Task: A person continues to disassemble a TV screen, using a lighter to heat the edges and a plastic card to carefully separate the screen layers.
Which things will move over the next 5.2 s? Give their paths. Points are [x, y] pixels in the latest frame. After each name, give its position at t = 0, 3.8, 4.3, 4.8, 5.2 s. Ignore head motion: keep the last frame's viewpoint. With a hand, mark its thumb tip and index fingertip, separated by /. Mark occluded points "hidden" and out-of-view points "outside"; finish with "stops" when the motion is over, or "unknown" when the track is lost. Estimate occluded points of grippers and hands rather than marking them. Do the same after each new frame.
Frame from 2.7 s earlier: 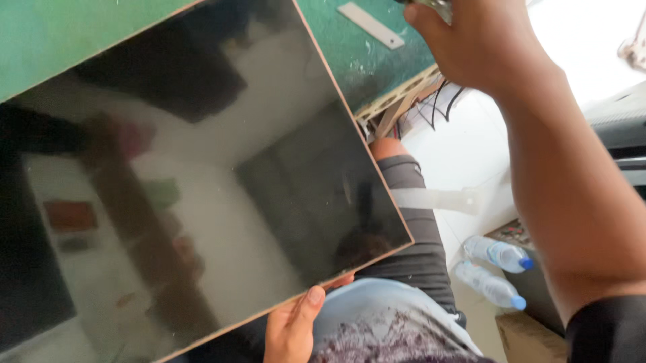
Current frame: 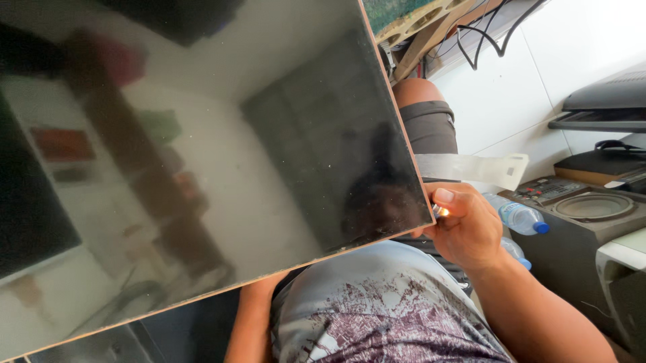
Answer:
translucent plastic card: [470, 168] [470, 168] [470, 168] [470, 168] [476, 207]
clear lighter with black top: [439, 213] [442, 217] outside outside outside
right hand: [443, 207]/[418, 230] [461, 212]/[426, 232] outside [459, 119]/[457, 111] [437, 184]/[443, 202]

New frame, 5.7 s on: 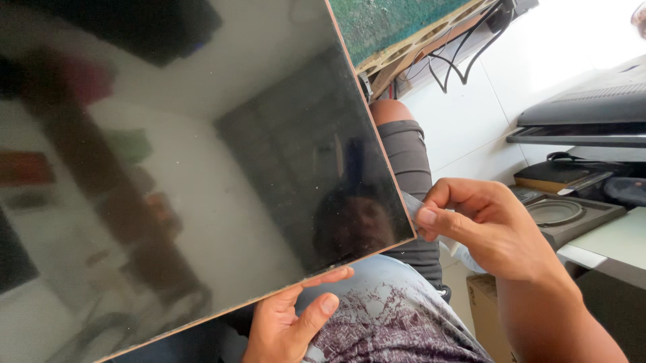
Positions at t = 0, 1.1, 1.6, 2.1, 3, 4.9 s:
glossy black TV screen panel: [172, 156] [189, 158] [193, 161] [190, 163] [194, 163] hidden
left hand: [334, 304]/[346, 281] [315, 292]/[338, 276] stops
right hand: [419, 218]/[428, 235] [417, 222]/[424, 239] [416, 222]/[424, 240] [423, 217]/[428, 240] [428, 232]/[436, 252] [407, 197]/[415, 216]

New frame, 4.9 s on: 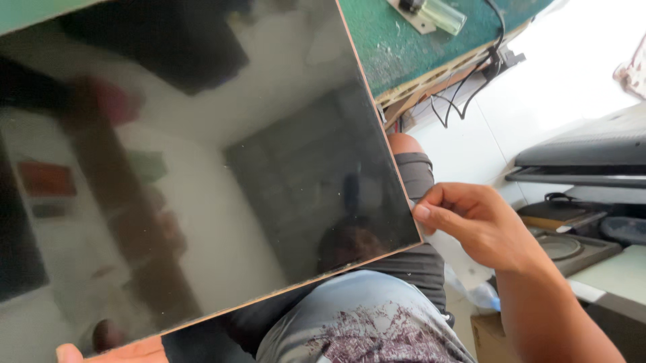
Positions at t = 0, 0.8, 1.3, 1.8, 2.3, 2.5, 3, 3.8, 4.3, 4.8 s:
glossy black TV screen panel: hidden [134, 201] [197, 148] [170, 156] [148, 162] [151, 155] [159, 154] [167, 148] [167, 150] [162, 153]
translucent plastic card: [454, 254] [431, 153] [435, 162] [440, 172] [461, 187] [472, 197] [466, 207] [414, 219] [414, 222] [399, 222]
right hand: [418, 213]/[425, 231] [386, 115]/[404, 137] [477, 105]/[475, 101] [418, 148]/[421, 162] [438, 164]/[431, 175] [442, 165]/[440, 180] [448, 168]/[448, 186] [441, 192]/[437, 206] [438, 192]/[435, 208] [434, 196]/[432, 213]

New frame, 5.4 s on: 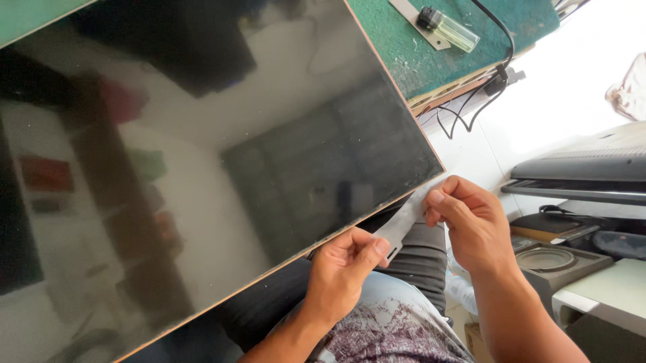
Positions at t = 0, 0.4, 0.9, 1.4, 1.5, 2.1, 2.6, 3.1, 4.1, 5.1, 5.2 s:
glossy black TV screen panel: [182, 156] [182, 156] [182, 156] [182, 156] [182, 156] [182, 156] [149, 159] [152, 138] [165, 132] [156, 126] [158, 127]
translucent plastic card: [404, 219] [398, 223] [395, 225] [397, 228] [401, 231] [396, 219] [403, 189] [403, 189] [484, 155] [477, 132] [479, 128]
clear lighter with black top: [448, 29] [448, 29] [448, 29] [448, 29] [448, 29] [448, 29] [444, 24] [479, 164] [497, 122] [530, 105] [556, 116]
left hand: [384, 248]/[385, 261] [377, 256]/[378, 270] [374, 259]/[375, 274] [380, 269]/[381, 277] [382, 276]/[383, 267] unknown
right hand: [434, 199]/[434, 214] [428, 200]/[427, 217] [423, 200]/[422, 217] [422, 197]/[421, 213] [424, 192]/[422, 212] [437, 158]/[433, 150] [440, 32]/[447, 6] [450, 165]/[453, 160] [458, 146]/[450, 138] [497, 114]/[486, 109] [528, 114]/[516, 113]

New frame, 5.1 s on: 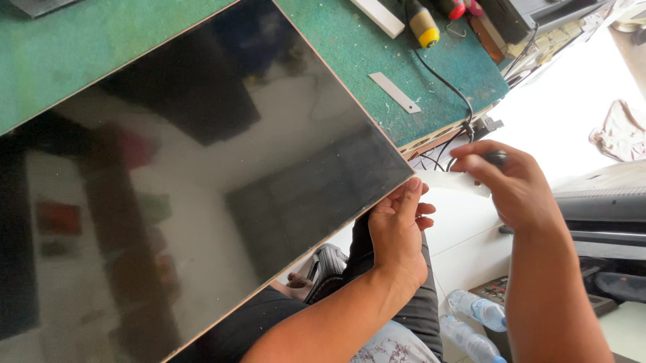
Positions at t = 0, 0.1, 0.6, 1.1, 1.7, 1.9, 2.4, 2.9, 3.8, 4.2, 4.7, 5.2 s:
glossy black TV screen panel: [172, 182] [173, 182] [189, 180] [176, 198] [181, 191] [179, 187] [186, 182] [186, 185] [184, 188] [182, 189] stops
clear lighter with black top: [493, 159] [517, 167] [451, 202] [444, 198] [399, 219] [401, 219] [389, 207] [385, 207] [380, 208] [377, 211] [375, 214] [372, 217]
left hand: [412, 185]/[419, 187] [411, 184]/[418, 187] [363, 255]/[353, 242] outside/[196, 340] outside outside/[207, 353] [249, 324]/[218, 307] [248, 311]/[228, 301] [247, 310]/[230, 302] [246, 309]/[226, 299] stops
right hand: [466, 166]/[458, 161] [495, 166]/[485, 164] [452, 189]/[431, 192] [435, 184]/[427, 197] [416, 215]/[379, 225] [414, 215]/[387, 236] [397, 207]/[378, 219] [396, 203]/[379, 211] [389, 208]/[379, 218] [387, 210]/[377, 219] [385, 214]/[370, 223] [383, 218]/[364, 223]

